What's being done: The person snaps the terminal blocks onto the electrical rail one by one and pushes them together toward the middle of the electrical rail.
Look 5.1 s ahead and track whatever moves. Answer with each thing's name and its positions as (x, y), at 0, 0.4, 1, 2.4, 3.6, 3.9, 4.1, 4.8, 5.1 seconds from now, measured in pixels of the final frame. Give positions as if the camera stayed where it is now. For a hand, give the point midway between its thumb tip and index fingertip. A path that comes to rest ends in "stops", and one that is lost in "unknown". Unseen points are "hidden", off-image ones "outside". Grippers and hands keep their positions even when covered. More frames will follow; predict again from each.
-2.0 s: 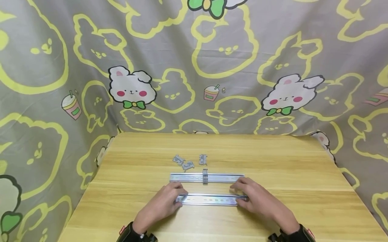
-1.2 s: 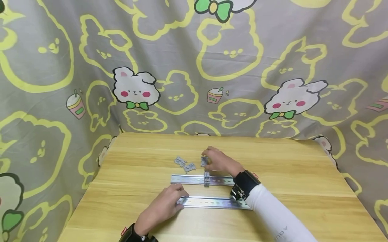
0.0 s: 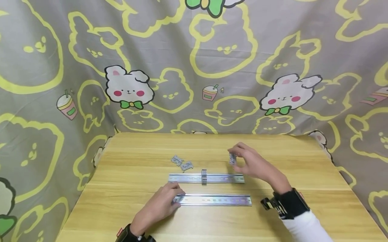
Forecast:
small gray terminal block: (233, 159) (253, 185) (253, 197) (231, 198) (205, 198) stops
right hand: (231, 161) (254, 186) (255, 199) (232, 201) (205, 200) (205, 200) (204, 200) (195, 176) (188, 165)

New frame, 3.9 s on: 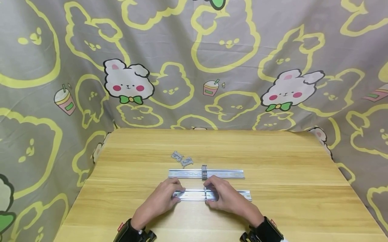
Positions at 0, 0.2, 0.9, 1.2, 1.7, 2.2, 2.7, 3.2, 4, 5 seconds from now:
small gray terminal block: (187, 162) (187, 162) (187, 162) (187, 162) (182, 163) (190, 157) (199, 152) (221, 166) (250, 192) (252, 194)
right hand: (205, 196) (205, 196) (196, 172) (188, 162) (183, 165) (186, 164) (199, 155) (219, 169) (253, 192) (254, 197)

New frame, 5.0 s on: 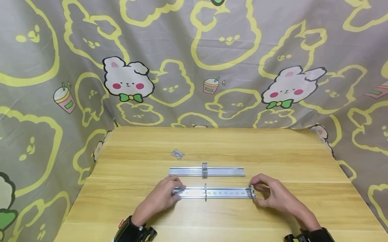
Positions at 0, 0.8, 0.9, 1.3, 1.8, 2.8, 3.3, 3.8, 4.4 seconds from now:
small gray terminal block: (252, 192) (243, 192) (241, 191) (231, 192) (219, 192) (210, 192) stops
right hand: (254, 195) (245, 195) (243, 195) (232, 195) (220, 195) (210, 195) (209, 195) (211, 187) (179, 158)

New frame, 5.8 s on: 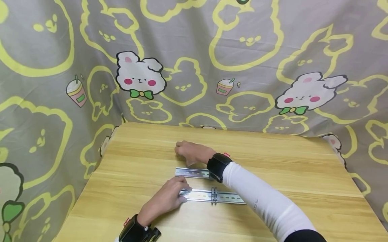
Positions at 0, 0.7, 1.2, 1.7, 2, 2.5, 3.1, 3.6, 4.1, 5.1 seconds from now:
small gray terminal block: hidden (215, 164) (243, 181) (260, 197) (263, 199) (262, 199) (254, 198) (243, 197) (234, 197) (218, 196)
right hand: (183, 159) (210, 166) (241, 185) (262, 199) (265, 201) (264, 202) (256, 200) (245, 200) (235, 200) (219, 198)

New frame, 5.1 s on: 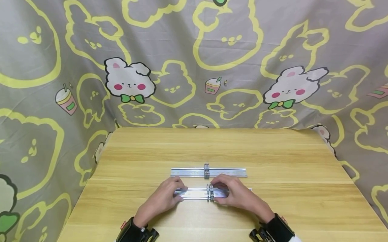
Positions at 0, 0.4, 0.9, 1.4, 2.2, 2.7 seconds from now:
right hand: (213, 194) (212, 195) (211, 194) (223, 192) (247, 196) unknown

